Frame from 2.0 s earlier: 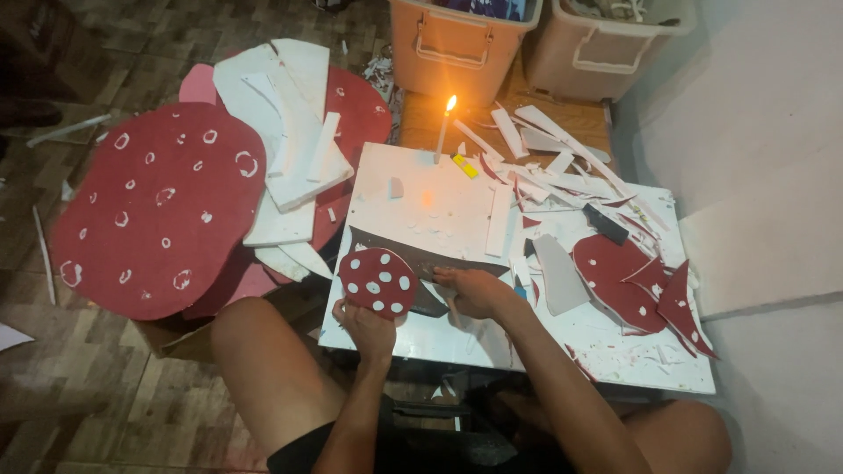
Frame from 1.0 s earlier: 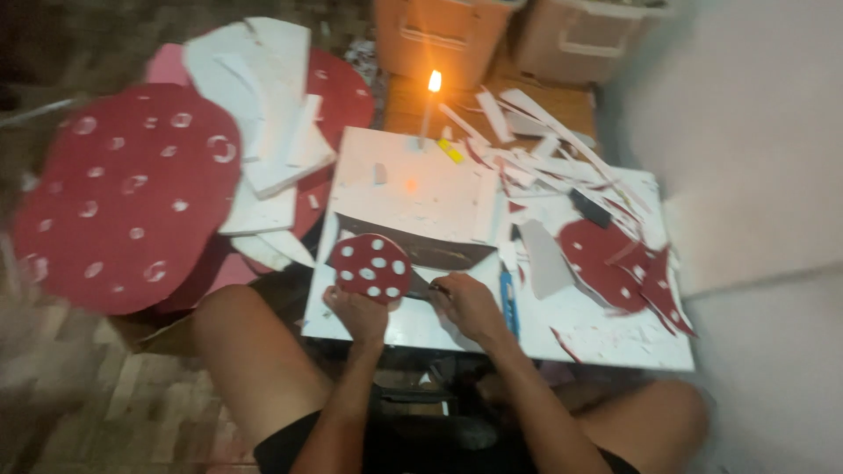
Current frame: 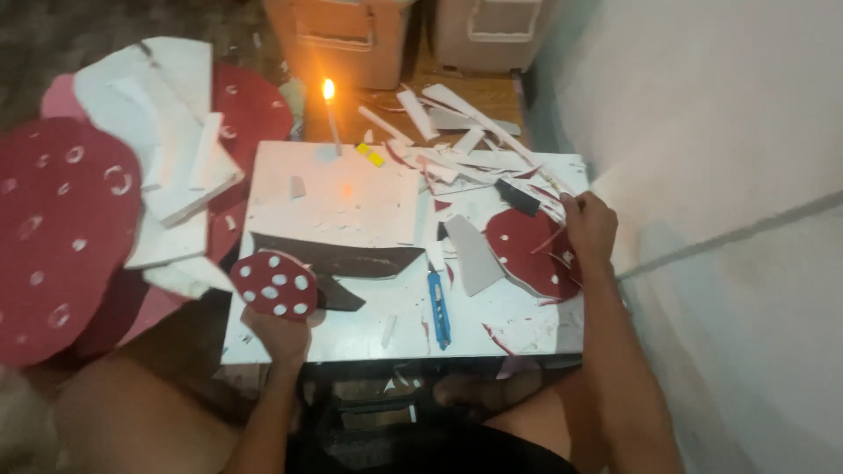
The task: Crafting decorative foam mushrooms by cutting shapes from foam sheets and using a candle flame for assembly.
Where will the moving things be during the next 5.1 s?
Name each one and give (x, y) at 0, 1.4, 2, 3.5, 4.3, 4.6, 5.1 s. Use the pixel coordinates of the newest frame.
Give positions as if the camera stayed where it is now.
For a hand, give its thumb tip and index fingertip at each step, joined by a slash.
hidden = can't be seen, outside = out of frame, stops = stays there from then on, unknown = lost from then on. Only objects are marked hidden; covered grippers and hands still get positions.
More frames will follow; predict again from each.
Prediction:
small foam mushroom with red dotted cap: (275, 286) (316, 255) (317, 256) (277, 239) (291, 240) (291, 238) (277, 247)
blue utility knife: (439, 308) (449, 307) (452, 301) (350, 241) (363, 253) (362, 262) (446, 280)
left hand: (295, 293)/(272, 287) (324, 283)/(305, 267) (328, 282)/(314, 270) (338, 228)/(321, 236) (347, 228)/(327, 244) (343, 228)/(326, 245) (322, 252)/(300, 246)
right hand: (564, 198)/(575, 209) (445, 307)/(466, 315) (450, 307)/(467, 313) (345, 269)/(357, 254) (354, 280)/(367, 267) (354, 289)/(370, 272) (430, 299)/(444, 285)

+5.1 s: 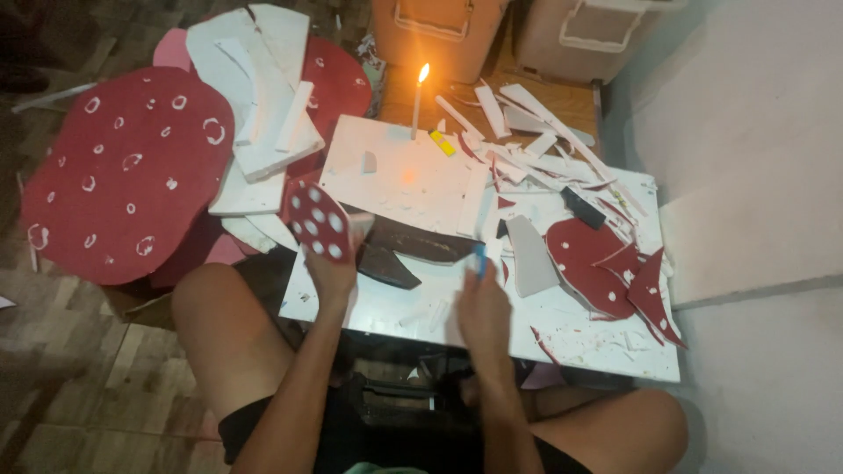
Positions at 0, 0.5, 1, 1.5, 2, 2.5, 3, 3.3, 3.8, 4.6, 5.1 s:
small foam mushroom with red dotted cap: (319, 221) (355, 236) (351, 236) (347, 239) (351, 237) (372, 216) (377, 203) stops
blue utility knife: (481, 261) (489, 266) (497, 276) (495, 273) (490, 286) stops
translucent glue stick: hidden hidden hidden hidden hidden (488, 158) (481, 103) (443, 74) (438, 73) stops
left hand: (360, 228)/(339, 222) (359, 263)/(361, 256) (357, 269)/(357, 266) (360, 260)/(351, 250) (364, 260)/(358, 251) (378, 235)/(377, 232) (381, 227)/(380, 226) (379, 225)/(380, 225) stops
right hand: (467, 277)/(479, 265) (478, 275)/(492, 267) (493, 290)/(502, 284) (496, 272)/(509, 271) (503, 185)/(503, 172) (499, 193)/(503, 181) (491, 104)/(495, 116) (449, 74)/(452, 88) (444, 73)/(447, 88) (436, 80)/(443, 81) (436, 73)/(438, 91)

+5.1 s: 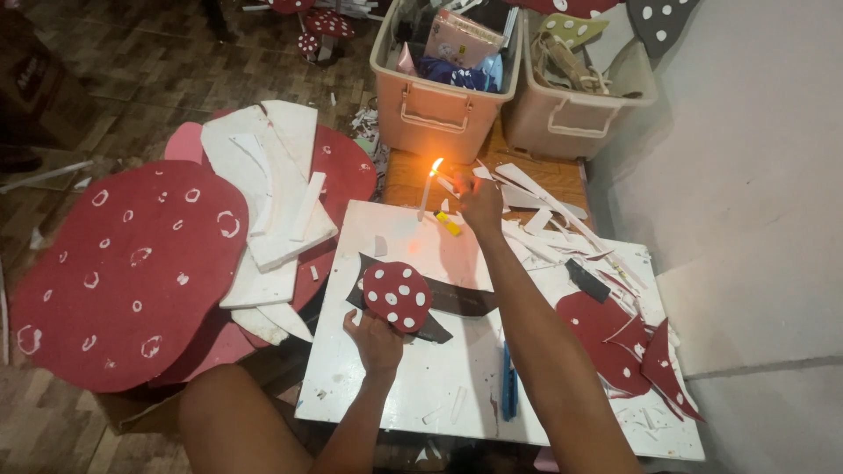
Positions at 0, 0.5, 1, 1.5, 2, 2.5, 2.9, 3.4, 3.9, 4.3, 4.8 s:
small foam mushroom with red dotted cap: (395, 296) (396, 297) (392, 287) (391, 278) (391, 283) (388, 287) (382, 289) (377, 304) (392, 312) stops
translucent glue stick: (449, 179) (453, 178) (464, 178) (461, 290) (442, 292) (444, 285) (475, 250) (464, 303) (454, 304) (456, 302) (464, 193)
left hand: (396, 319)/(396, 311) (397, 317)/(397, 310) (400, 321)/(395, 312) (415, 272)/(418, 286) (412, 276)/(409, 291) (410, 280)/(414, 292) (404, 287)/(406, 300) (402, 328)/(384, 322) (395, 335)/(395, 337) (397, 333)/(398, 338) (398, 331)/(396, 332)
right hand: (454, 180)/(454, 193) (455, 191)/(457, 186) (475, 190)/(469, 198) (469, 291)/(469, 286) (455, 288)/(456, 292) (448, 285)/(448, 280) (486, 257)/(489, 270) (469, 314)/(458, 312) (457, 317)/(447, 317) (459, 315)/(449, 315) (462, 198)/(467, 197)

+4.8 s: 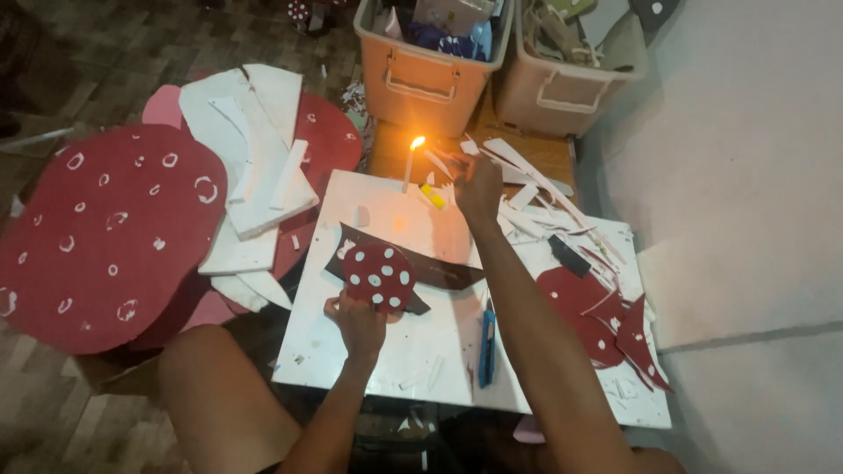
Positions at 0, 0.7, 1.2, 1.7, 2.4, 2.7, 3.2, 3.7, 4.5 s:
translucent glue stick: (448, 157) (434, 144) (430, 147) (444, 161) (413, 278) (409, 278) (412, 280) (416, 282) (435, 256)
left hand: (380, 295)/(379, 295) (378, 296)/(375, 289) (378, 294)/(375, 287) (372, 296)/(372, 288) (378, 292)/(372, 280) (380, 290)/(377, 282) stops
right hand: (446, 162)/(451, 162) (440, 154)/(440, 154) (440, 156)/(433, 151) (446, 182)/(442, 186) (416, 274)/(418, 270) (408, 273)/(412, 274) (417, 265)/(419, 263) (417, 283)/(416, 282) (443, 257)/(441, 267)

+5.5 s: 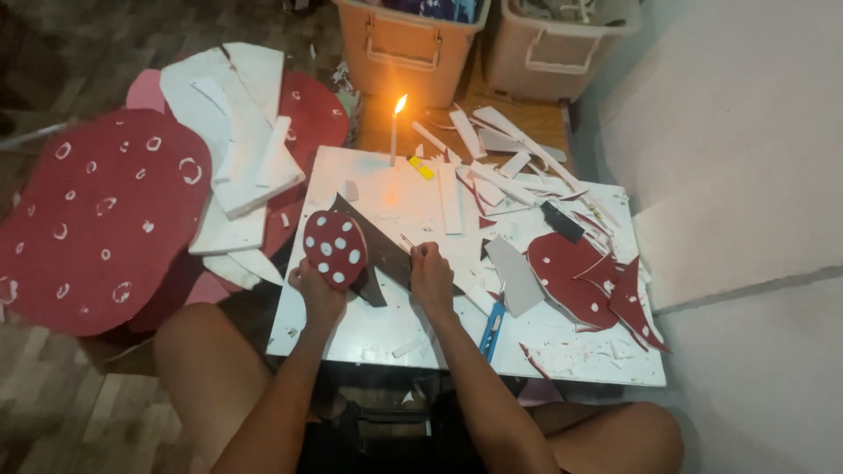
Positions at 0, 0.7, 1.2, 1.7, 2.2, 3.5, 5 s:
small foam mushroom with red dotted cap: (335, 248) (311, 212) (305, 200) (318, 207) (319, 209) (347, 224) (331, 201)
translucent glue stick: (407, 242) (403, 208) (411, 108) (407, 109) (404, 107) hidden (407, 102)
long dark foam strip: (386, 253) (373, 218) (378, 254) stops
short dark foam piece: (367, 287) (349, 245) (335, 239) (342, 241) (342, 241) (357, 260) (346, 239)
left hand: (345, 269)/(327, 253) (346, 237)/(326, 231) (335, 240)/(324, 237) (340, 242)/(340, 244) (341, 243)/(341, 245) (354, 243)/(349, 229) (340, 239)/(342, 237)
right hand: (416, 245)/(416, 252) (408, 216)/(411, 223) (423, 121)/(420, 116) (415, 109)/(415, 116) (415, 115)/(414, 112) (381, 200)/(392, 211) (420, 108)/(415, 105)

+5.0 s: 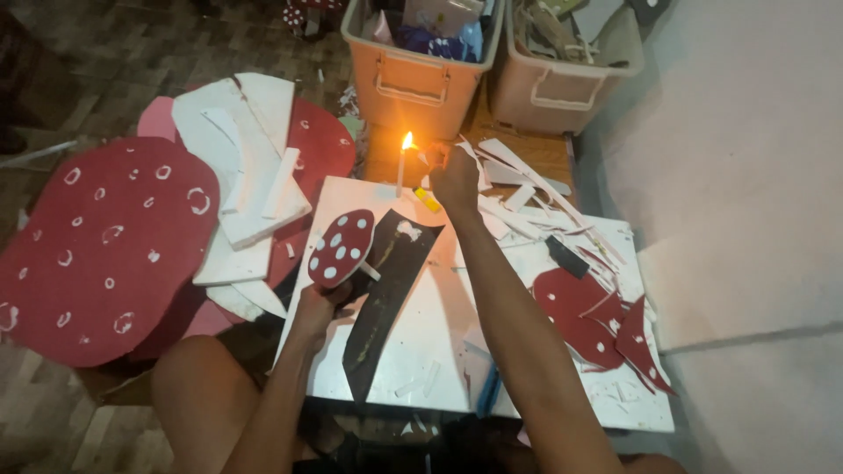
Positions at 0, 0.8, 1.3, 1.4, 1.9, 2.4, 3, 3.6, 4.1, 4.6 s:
small foam mushroom with red dotted cap: (341, 248) (334, 256) (334, 263) (336, 265) (345, 267) (350, 263) (358, 247) (369, 255) (348, 241) (355, 266)
translucent glue stick: (421, 153) (420, 163) (407, 234) (399, 265) (393, 281) (392, 275) (403, 287) (418, 272) (431, 259) (425, 270)
long dark foam strip: (385, 298) (385, 298) (385, 298) (385, 298) (385, 298) (385, 298) (385, 298) (397, 317) (393, 306) (405, 285)
short dark foam piece: (354, 286) (350, 292) (347, 300) (349, 301) (358, 304) (363, 299) (368, 294) (374, 299) (362, 291) (378, 326)
left hand: (350, 287)/(350, 283) (344, 287)/(343, 285) (343, 285)/(340, 273) (342, 285)/(339, 269) (351, 289)/(347, 269) (354, 289)/(351, 269) (361, 288)/(362, 279) (368, 295)/(369, 285) (356, 293)/(350, 282) (371, 305)/(339, 290)
right hand: (434, 159)/(429, 155) (433, 157)/(432, 168) (415, 236)/(414, 237) (411, 266)/(409, 263) (398, 278)/(399, 274) (400, 283)/(396, 275) (413, 289)/(413, 282) (407, 283)/(421, 289) (438, 272)/(440, 269) (431, 283)/(425, 290)

